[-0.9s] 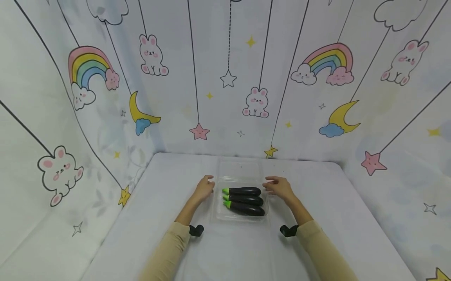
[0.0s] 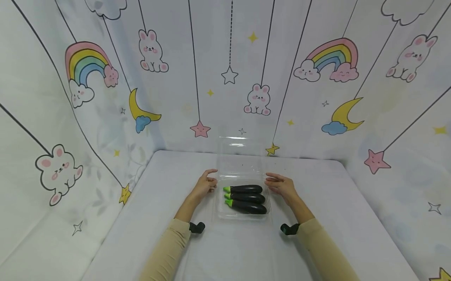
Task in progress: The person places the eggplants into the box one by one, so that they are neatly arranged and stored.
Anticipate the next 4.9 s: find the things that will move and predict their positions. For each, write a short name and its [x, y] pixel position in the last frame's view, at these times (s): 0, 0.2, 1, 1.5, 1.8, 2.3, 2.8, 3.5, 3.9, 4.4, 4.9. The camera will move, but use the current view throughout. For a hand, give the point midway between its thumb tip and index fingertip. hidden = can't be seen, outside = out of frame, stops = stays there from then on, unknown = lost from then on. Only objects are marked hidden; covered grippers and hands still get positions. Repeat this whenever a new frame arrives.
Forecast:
clear plastic clamshell box lid: [240, 155] [240, 155] [243, 187] [244, 195] stops
left hand: [218, 176] [217, 176] [218, 180] [217, 181] [217, 181] [213, 194] [214, 207] stops
right hand: [269, 178] [269, 178] [270, 182] [273, 185] [276, 192] [275, 206] [274, 215] [273, 216] [273, 216] [274, 217] [275, 214]

